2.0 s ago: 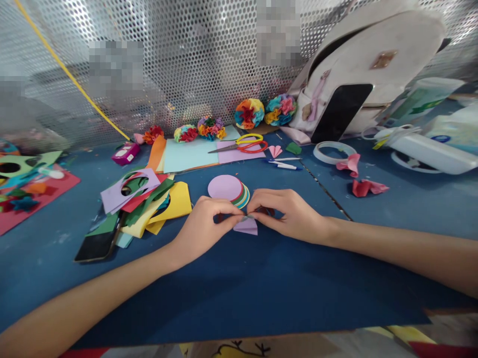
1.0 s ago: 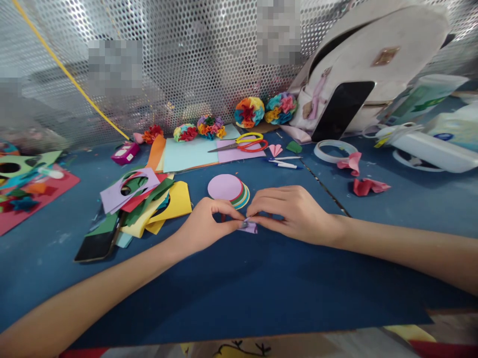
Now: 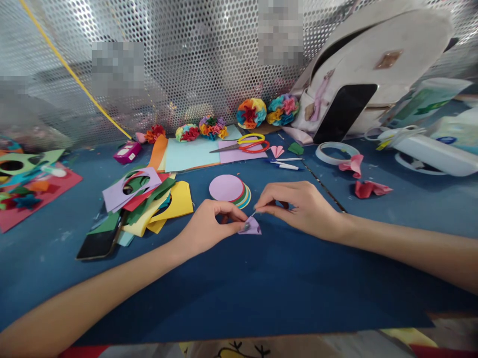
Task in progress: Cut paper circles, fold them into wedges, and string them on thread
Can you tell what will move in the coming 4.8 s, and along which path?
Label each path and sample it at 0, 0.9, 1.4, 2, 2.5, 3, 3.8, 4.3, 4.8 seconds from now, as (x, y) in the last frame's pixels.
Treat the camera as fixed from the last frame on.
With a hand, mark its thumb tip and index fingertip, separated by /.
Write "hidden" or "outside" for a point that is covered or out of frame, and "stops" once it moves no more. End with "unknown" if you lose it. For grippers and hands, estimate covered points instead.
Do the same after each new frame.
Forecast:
folded lilac paper wedge: (252, 227) (255, 234) (252, 231) (257, 236) (254, 238) (253, 230) (252, 220) (249, 223) (246, 219)
needle with thread: (254, 214) (254, 225) (264, 210) (256, 222) (254, 218) (249, 220) (248, 209) (251, 210) (254, 210)
left hand: (247, 225)/(249, 226) (252, 231)/(254, 236) (249, 230)/(252, 233) (252, 232)/(254, 235) (261, 235)/(248, 235) (263, 236)/(239, 230) (253, 222)/(244, 219) (244, 221)/(244, 223) (239, 215)/(242, 222)
right hand: (257, 207)/(261, 213) (254, 222)/(256, 227) (253, 217)/(253, 218) (257, 214)/(251, 224) (257, 209)/(248, 212) (258, 218)/(252, 220) (248, 206)/(254, 217) (253, 210)/(252, 218) (249, 210)/(250, 215)

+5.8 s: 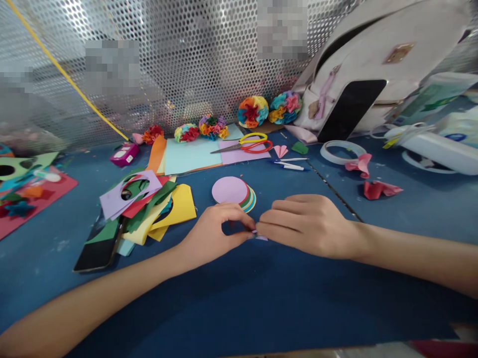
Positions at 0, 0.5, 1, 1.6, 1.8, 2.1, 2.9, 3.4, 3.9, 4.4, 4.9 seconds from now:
folded lilac paper wedge: (259, 236) (259, 233) (257, 233) (254, 225) (251, 218) (250, 219) (250, 229) (249, 227) (258, 205) (261, 170) (261, 169)
needle with thread: hidden hidden hidden (263, 203) (290, 204) hidden hidden hidden (269, 216) stops
left hand: (251, 234)/(255, 234) (250, 233)/(253, 235) (254, 236)/(255, 237) (253, 228)/(253, 226) (250, 223)/(247, 220) (249, 224)/(243, 224) (259, 231)/(250, 226) (248, 228)/(252, 225) (247, 222)/(251, 203) (226, 207)/(239, 199) (228, 207)/(240, 201)
right hand: (265, 228)/(265, 231) (261, 227)/(263, 231) (261, 231)/(262, 229) (268, 187)/(276, 197) (269, 178)/(272, 193) (256, 220)/(252, 214) (260, 224)/(256, 227) (261, 215)/(259, 215) (268, 204)/(264, 205) (280, 173)/(272, 165) (280, 173)/(270, 170)

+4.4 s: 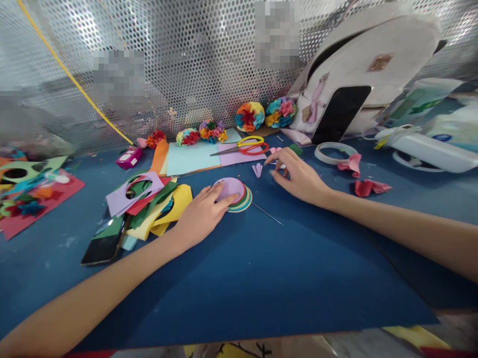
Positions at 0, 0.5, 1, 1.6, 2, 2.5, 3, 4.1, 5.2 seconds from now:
lilac paper circle: (229, 189) (230, 190) (244, 207) (249, 226) (247, 227) (246, 215) (247, 217) (246, 219) (248, 222)
left hand: (224, 205)/(237, 197) (226, 205)/(237, 199) (236, 216)/(248, 200) (240, 219)/(254, 210) (233, 229)/(250, 209) unknown
right hand: (275, 173)/(268, 166) (275, 173)/(265, 170) (261, 202)/(253, 184) (271, 246)/(261, 224) (261, 240)/(267, 242) (260, 224)/(265, 230) (262, 226)/(274, 229) (261, 220)/(271, 234) (262, 224)/(269, 233)

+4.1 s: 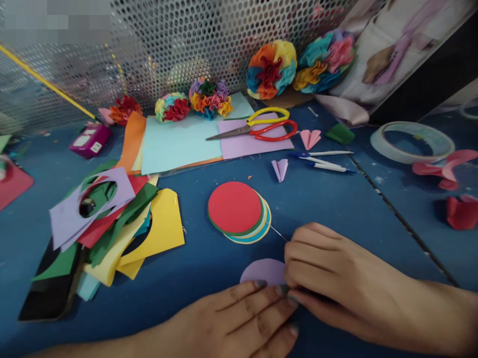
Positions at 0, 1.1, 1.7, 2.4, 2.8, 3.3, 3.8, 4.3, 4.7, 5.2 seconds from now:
lilac paper circle: (265, 278) (266, 283) (276, 280) (289, 300) (285, 315) (270, 283) (260, 275) (261, 267) stops
left hand: (271, 344)/(293, 328) outside/(270, 330) outside/(292, 302) (289, 301)/(277, 281) (263, 302)/(256, 316) (245, 299)/(250, 294) (247, 313)/(257, 295) (252, 326)/(272, 294) (254, 323)/(270, 291) (256, 326)/(271, 292)
right hand: (290, 279)/(304, 297) (290, 283)/(299, 291) (310, 250)/(310, 277) (291, 300)/(277, 264) (294, 313)/(307, 314) (304, 307)/(296, 309) (283, 286)/(291, 287) (278, 274)/(284, 272) (279, 271)/(284, 272) (279, 267)/(282, 267)

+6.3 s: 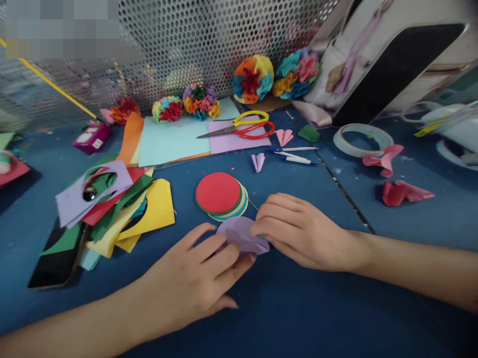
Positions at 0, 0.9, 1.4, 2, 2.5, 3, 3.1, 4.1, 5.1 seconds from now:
lilac paper circle: (243, 236) (238, 252) (229, 260) (228, 259) (228, 259) (231, 262) (232, 262) (240, 257) (234, 257)
left hand: (236, 297)/(253, 258) (227, 235)/(218, 229) (220, 244)/(220, 252) (213, 250)/(222, 261) (209, 249)/(232, 256) (218, 253)/(245, 252) (225, 266)/(246, 256) (225, 285)/(253, 266) (233, 286)/(253, 263)
right hand: (262, 228)/(256, 239) (250, 264)/(254, 254) (256, 275)/(257, 269) (260, 260)/(263, 257) (263, 252)/(264, 253) (264, 242)/(266, 249) (264, 243)/(266, 250) (262, 245)/(265, 251) (265, 265)/(269, 267)

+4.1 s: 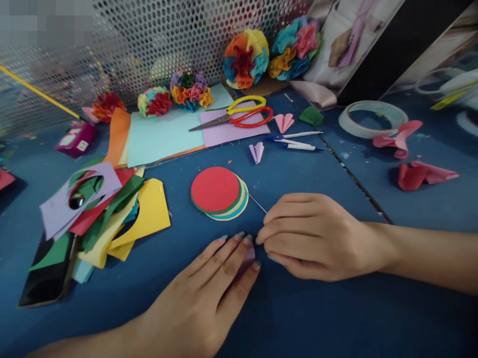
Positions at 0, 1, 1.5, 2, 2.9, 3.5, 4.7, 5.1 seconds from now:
lilac paper circle: (243, 259) (236, 259) (233, 260) (230, 264) (224, 273) (213, 278) (227, 275) (224, 276)
left hand: (228, 292)/(258, 268) (237, 293)/(257, 265) (248, 344)/(241, 283) (262, 355)/(244, 291) (257, 351)/(247, 292) (257, 348)/(247, 291) (232, 297)/(237, 255) (215, 265)/(225, 263)
right hand: (267, 247)/(270, 252) (271, 270)/(275, 270) (269, 275)/(280, 273) (270, 269)/(267, 264) (264, 281)/(245, 271) (217, 284)/(204, 282) (260, 280)/(250, 261) (247, 305)/(246, 258)

